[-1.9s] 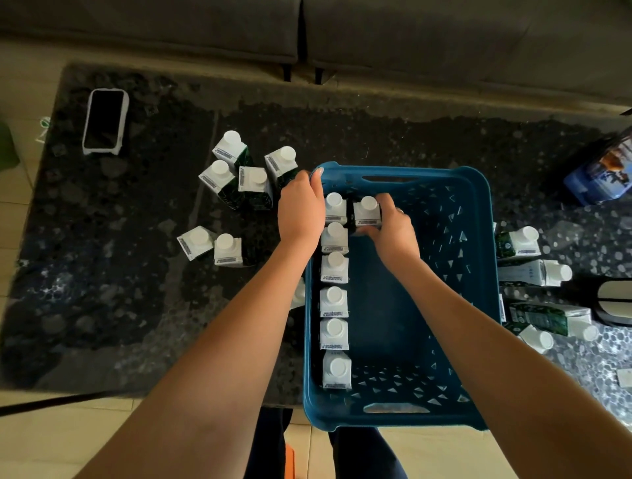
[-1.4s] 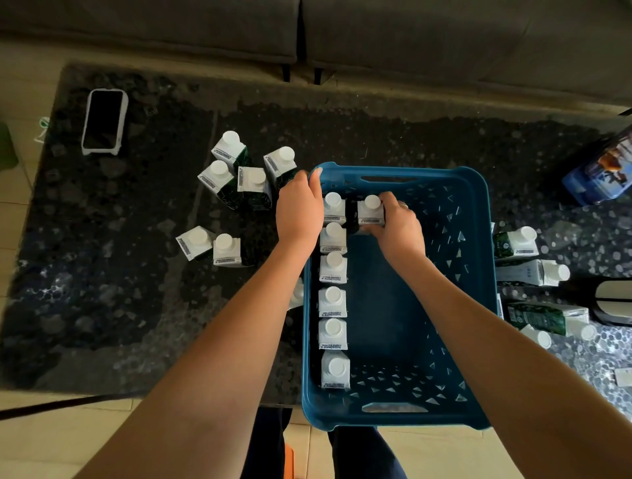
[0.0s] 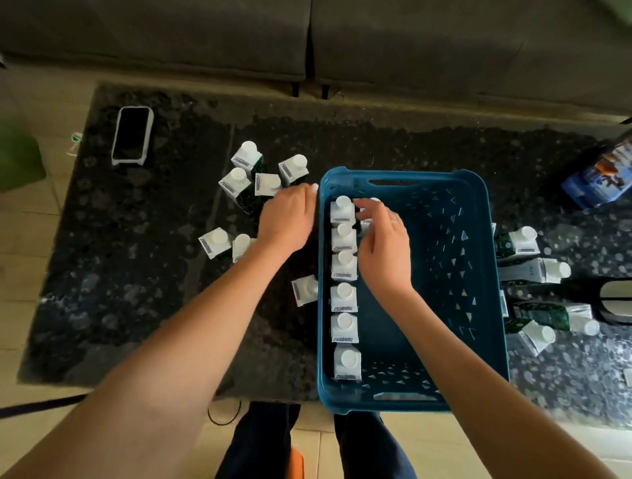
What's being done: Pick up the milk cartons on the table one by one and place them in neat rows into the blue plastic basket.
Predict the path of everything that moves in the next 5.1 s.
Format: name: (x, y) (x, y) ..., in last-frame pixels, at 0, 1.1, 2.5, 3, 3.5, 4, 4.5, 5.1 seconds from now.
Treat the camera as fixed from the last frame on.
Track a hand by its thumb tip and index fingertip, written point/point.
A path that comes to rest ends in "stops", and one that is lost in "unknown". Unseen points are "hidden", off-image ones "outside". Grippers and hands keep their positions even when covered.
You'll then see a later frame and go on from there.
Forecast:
small green milk carton with white cap: (243, 248) (367, 189) (373, 241) stops
small green milk carton with white cap: (217, 243) (217, 243) (217, 243) (217, 243) (217, 243) (218, 243) (220, 242) (348, 240)
left hand: (312, 183)/(308, 200) (282, 128)/(277, 132) (321, 195)/(321, 214) (321, 195)/(321, 215) (321, 195)/(320, 212) (247, 239)/(223, 200) (231, 251)/(205, 230) (362, 248)/(363, 199)
right hand: (377, 236)/(359, 201) (331, 197)/(377, 179) (368, 240)/(377, 248) (367, 238)/(376, 246) (365, 239)/(379, 243) (282, 276)/(281, 258) (226, 280)/(246, 233) (315, 260)/(341, 227)

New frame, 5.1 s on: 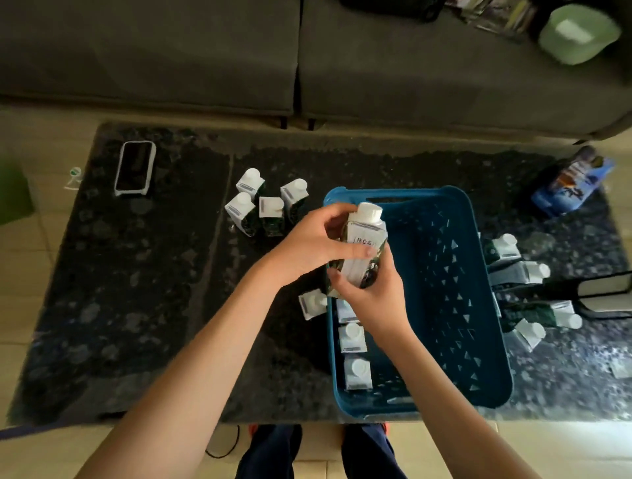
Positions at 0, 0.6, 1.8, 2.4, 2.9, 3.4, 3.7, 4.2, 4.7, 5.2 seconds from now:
small green milk carton with white cap: (359, 247) (414, 278) (377, 282) stops
small green milk carton with white cap: (524, 332) (524, 332) (524, 332) (524, 332) (524, 332) (524, 332) (524, 332) (529, 332) (552, 320) (502, 275)
left hand: (373, 253)/(370, 210) (436, 291)/(415, 259) (325, 226)/(313, 233) (325, 226)/(316, 237) (324, 226)/(318, 240) (325, 226)/(317, 240) (328, 231)/(313, 213) (497, 296)/(496, 284) (528, 325)/(540, 275) (470, 281)/(488, 253)
right hand: (330, 268)/(353, 236) (389, 296)/(410, 274) (363, 297)/(381, 271) (370, 295)/(381, 274) (371, 295)/(380, 275) (402, 305)/(398, 274) (457, 309)/(443, 282) (519, 331)/(546, 312) (536, 330)/(563, 303) (482, 289)/(525, 250)

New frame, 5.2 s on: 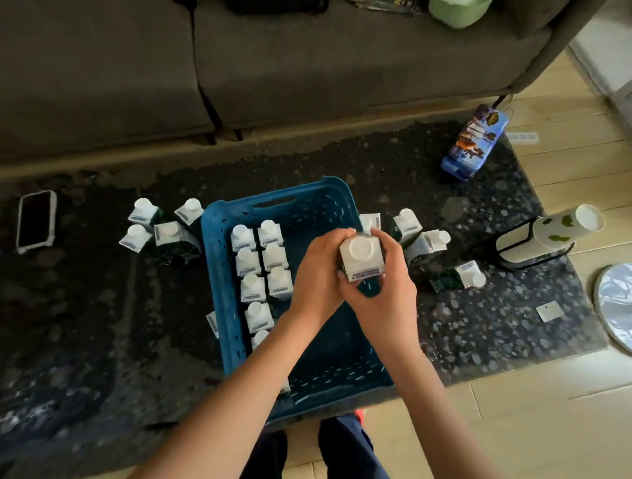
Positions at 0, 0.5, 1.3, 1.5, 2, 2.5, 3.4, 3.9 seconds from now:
small green milk carton with white cap: (361, 258) (301, 312) (287, 306) stops
small green milk carton with white cap: (395, 281) (395, 281) (395, 281) (395, 281) (395, 281) (392, 283) (388, 254) (308, 346)
left hand: (346, 267)/(355, 237) (231, 273)/(194, 235) (223, 276)/(193, 238) (223, 276)/(191, 239) (224, 275)/(194, 239) stops
right hand: (337, 276)/(369, 230) (284, 325)/(304, 299) (267, 321)/(294, 293) (265, 323)/(292, 292) (408, 288)/(410, 257) (378, 299)/(384, 274) (368, 263)/(411, 251) (295, 355)/(323, 341)

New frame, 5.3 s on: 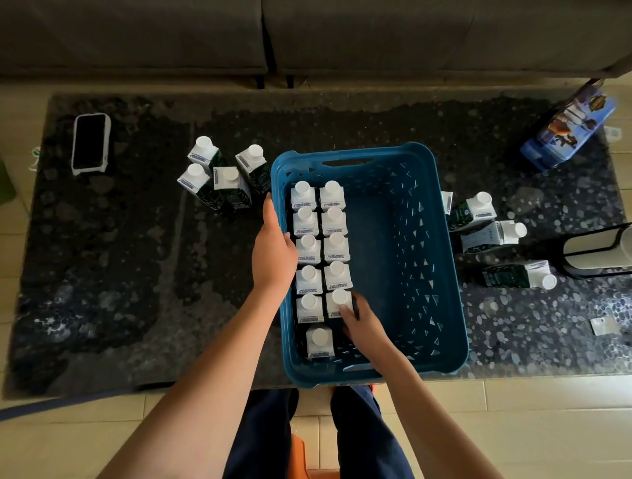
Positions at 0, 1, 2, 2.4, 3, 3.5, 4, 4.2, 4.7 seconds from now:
small green milk carton with white cap: (446, 202) (446, 202) (446, 202) (446, 202) (440, 205) (502, 183) (396, 317) (376, 328) (352, 326)
right hand: (341, 304)/(347, 291) (311, 356)/(313, 322) (354, 325)/(343, 320) (486, 208)/(472, 186) (432, 215)/(436, 193) (496, 195)/(533, 176) (379, 328)/(407, 315) (364, 339)/(392, 325) (334, 326)/(365, 312)

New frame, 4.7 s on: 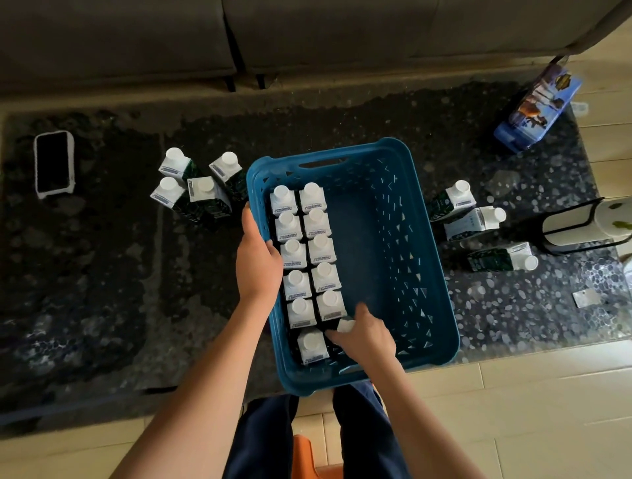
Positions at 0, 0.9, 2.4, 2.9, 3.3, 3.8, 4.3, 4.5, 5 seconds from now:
small green milk carton with white cap: (345, 327) (340, 339) (338, 337) (338, 337) (336, 333) (339, 338) stops
left hand: (265, 240)/(242, 203) (269, 239)/(242, 202) (300, 391)/(304, 369) (311, 410)/(319, 400) (320, 355)/(291, 318) (357, 403)/(337, 380) (223, 373)/(228, 341) (235, 358)/(248, 316) (264, 323)/(252, 294)
right hand: (327, 329)/(356, 311) (343, 351)/(359, 319) (347, 355)/(362, 314) (349, 358)/(354, 331) (313, 346)/(348, 317) (388, 351)/(372, 335) (400, 377)/(377, 356) (390, 361)/(378, 351) (341, 358)/(330, 329)

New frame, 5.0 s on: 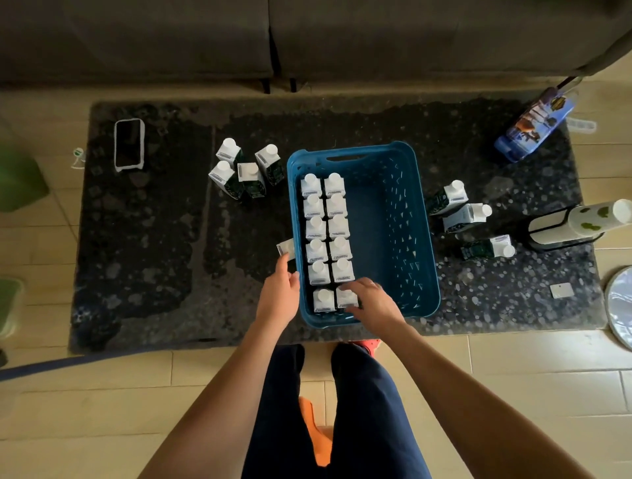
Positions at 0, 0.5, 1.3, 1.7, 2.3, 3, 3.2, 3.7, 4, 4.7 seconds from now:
small green milk carton with white cap: (286, 248) (286, 248) (290, 251) (261, 232) (302, 189) (352, 214) (366, 212) (369, 189) (363, 190) (354, 184)
left hand: (294, 271)/(286, 251) (298, 238)/(298, 240) (292, 271)/(289, 236) (275, 234)/(258, 226) (315, 204)/(298, 156) (358, 230)/(350, 187) (375, 225)/(359, 188) (372, 193)/(359, 180) (361, 201)/(344, 186) (292, 190)/(289, 196)
right hand: (348, 306)/(341, 285) (330, 298)/(317, 288) (365, 262)/(365, 252) (345, 249)/(343, 242) (290, 214)/(294, 160) (349, 229)/(348, 205) (362, 223)/(368, 203) (359, 189)/(373, 188) (364, 184)/(369, 181) (354, 179)/(364, 172)

